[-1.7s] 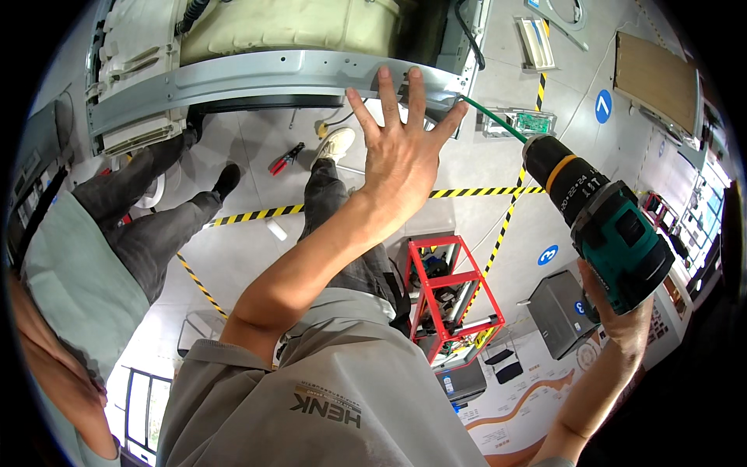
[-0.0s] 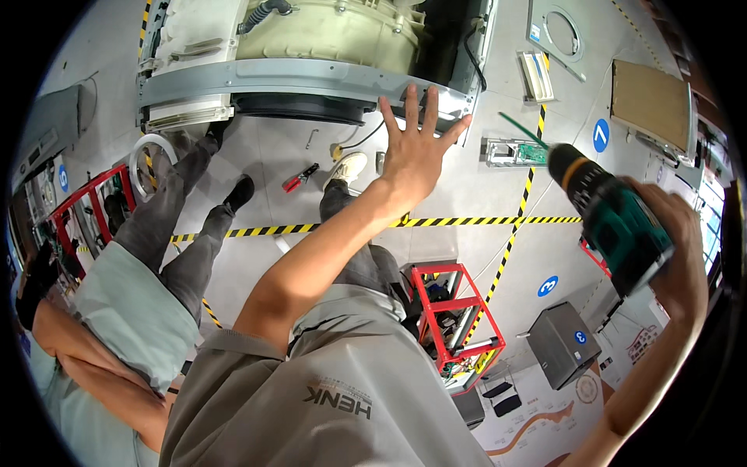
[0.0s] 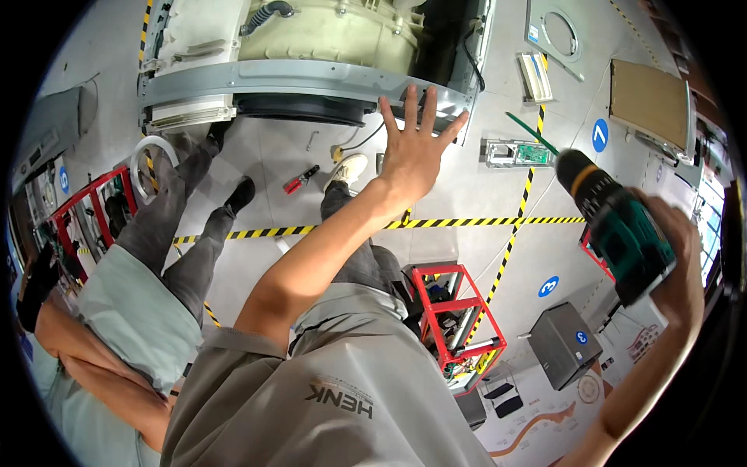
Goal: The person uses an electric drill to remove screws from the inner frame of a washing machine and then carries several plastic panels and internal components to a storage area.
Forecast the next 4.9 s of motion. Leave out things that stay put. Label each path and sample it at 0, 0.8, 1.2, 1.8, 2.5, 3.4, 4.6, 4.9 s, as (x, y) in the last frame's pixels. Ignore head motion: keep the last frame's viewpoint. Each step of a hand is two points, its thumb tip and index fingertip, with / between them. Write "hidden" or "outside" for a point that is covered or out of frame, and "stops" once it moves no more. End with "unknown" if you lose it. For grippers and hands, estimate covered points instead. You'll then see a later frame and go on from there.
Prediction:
teal cordless drill with green bit: (616, 224) (489, 414) (461, 403) (448, 418) (448, 420) (424, 400) (438, 382) (438, 395)
left hand: (434, 150)/(463, 115) (494, 354)/(501, 342) (441, 377)/(447, 359) (408, 393)/(411, 384) (420, 399)/(420, 391) (412, 395)/(410, 386) (401, 406)/(396, 395) (365, 399)/(363, 389)
right hand: (625, 254)/(630, 195) (485, 379)/(496, 353) (459, 394)/(455, 371) (454, 408)/(449, 400) (443, 400)/(442, 393) (425, 405)/(428, 396) (438, 389)/(437, 384) (480, 392)/(481, 387)

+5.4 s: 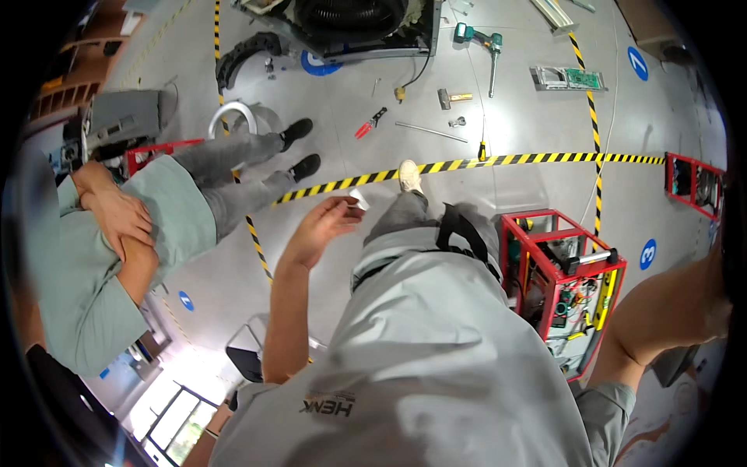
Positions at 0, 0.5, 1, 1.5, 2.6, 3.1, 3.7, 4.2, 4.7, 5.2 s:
left hand: (342, 206)/(355, 205) (307, 163)/(322, 164) (300, 136)/(314, 140) (227, 98)/(241, 101) outside outside outside outside outside outside

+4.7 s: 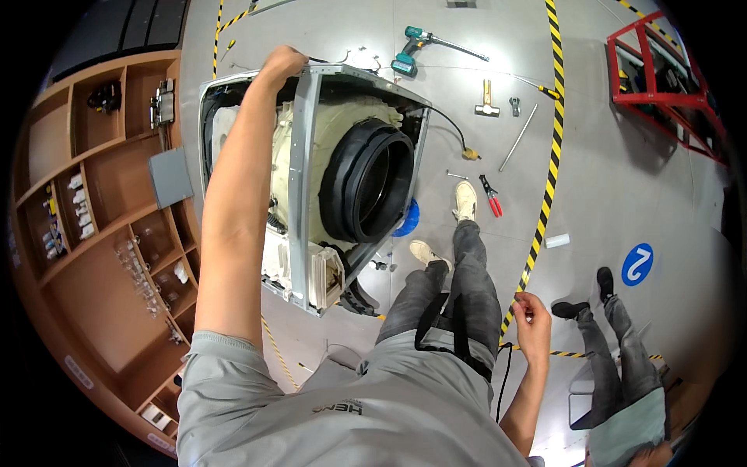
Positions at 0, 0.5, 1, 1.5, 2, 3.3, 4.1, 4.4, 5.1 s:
wiring harness with connectors: (327, 61) (329, 27) (335, 51) hidden hidden hidden (290, 58) stops
left hand: (309, 54)/(302, 58) (258, 38)/(261, 53) (304, 35)/(291, 44) (279, 201)/(257, 188) (326, 314)/(300, 307) (350, 329)/(331, 325) (322, 311)/(304, 307) (310, 240)/(285, 234) (313, 209)/(292, 207)
right hand: (518, 305)/(520, 297) (518, 306)/(520, 297) (519, 303)/(521, 294) (519, 299)/(521, 291) (501, 326)/(504, 316) (452, 345)/(456, 330) (437, 334)/(441, 319) (529, 306)/(533, 293) (581, 282)/(584, 267)

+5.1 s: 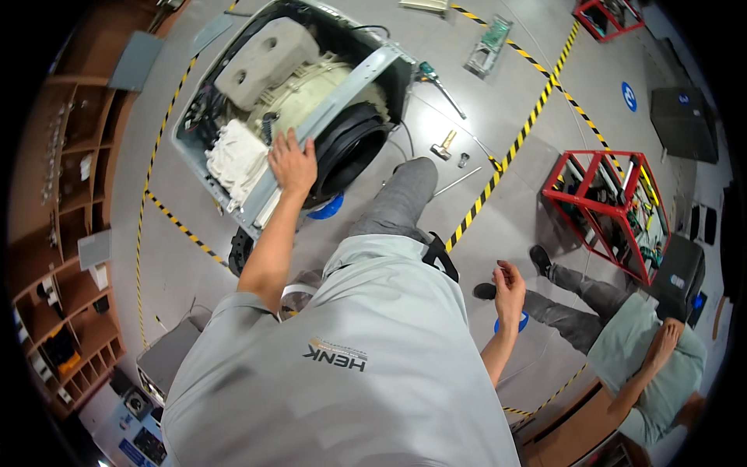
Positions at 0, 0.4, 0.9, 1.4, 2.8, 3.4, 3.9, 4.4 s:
left hand: (309, 140)/(289, 129) (309, 142)/(291, 131) (304, 160)/(282, 146) (302, 155)/(275, 161) (403, 57)/(377, 67) (412, 46)/(398, 57) outside (280, 9)/(283, 15)
right hand: (497, 269)/(500, 263) (512, 262)/(514, 258) (563, 98)/(562, 98) (543, 7)/(540, 8) outside outside outside outside

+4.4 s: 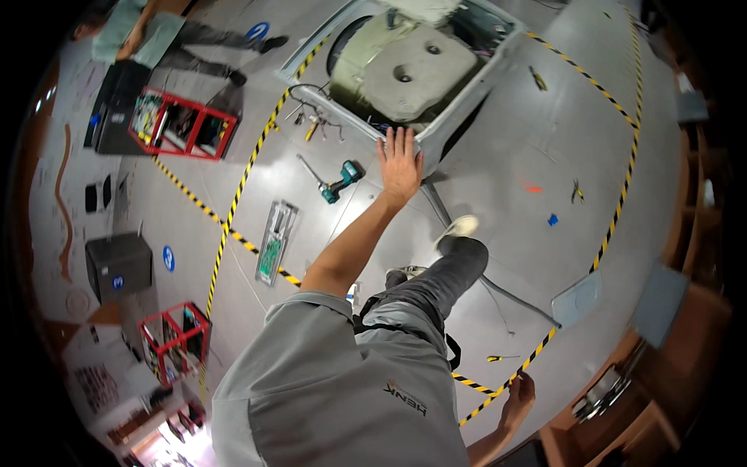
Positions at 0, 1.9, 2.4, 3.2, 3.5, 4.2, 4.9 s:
gray washing machine top panel: (659, 304) (659, 304) (659, 304) (663, 293) (656, 283) (662, 284) (674, 297)
left hand: (421, 155)/(407, 130) (620, 215)/(617, 202) (666, 256)/(663, 251) (632, 352)/(627, 352) (641, 341)/(636, 341) (637, 343)/(633, 344) (638, 354)/(633, 355)
right hand: (518, 379)/(520, 373) (650, 353)/(648, 354) (670, 338)/(669, 338) (660, 310)/(662, 307) (649, 294)/(652, 290) (653, 302)/(656, 295) (665, 311)/(665, 311)

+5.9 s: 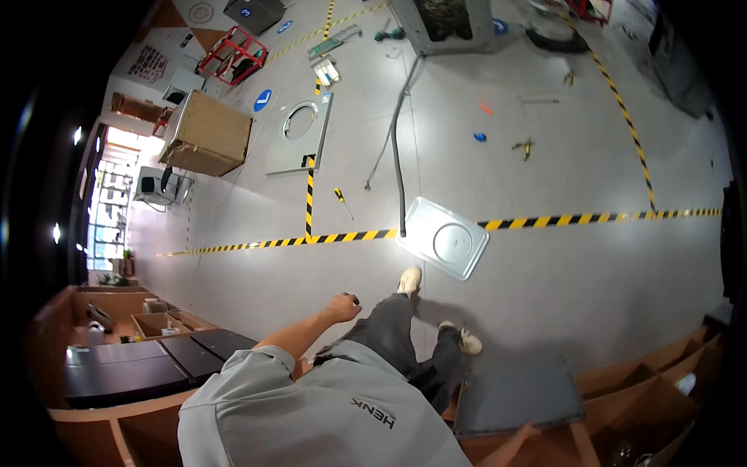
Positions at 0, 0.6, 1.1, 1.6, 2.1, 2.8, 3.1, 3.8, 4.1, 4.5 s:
left hand: (361, 308)/(356, 305) (314, 282)/(316, 284) (310, 311)/(310, 313) (316, 295)/(316, 295) (303, 290)/(304, 290) (299, 307)/(299, 308) (293, 286)/(295, 290) (267, 199)/(269, 204) (267, 159)/(267, 165) (276, 98)/(277, 102)
right hand: (535, 419)/(544, 426) (508, 381)/(527, 383) (511, 348)/(529, 349) (495, 385)/(508, 387) (480, 378)/(491, 379) (480, 358)/(491, 361) (463, 303)/(478, 305) (388, 180)/(400, 184) (372, 110)/(380, 115) (357, 28)/(365, 29)

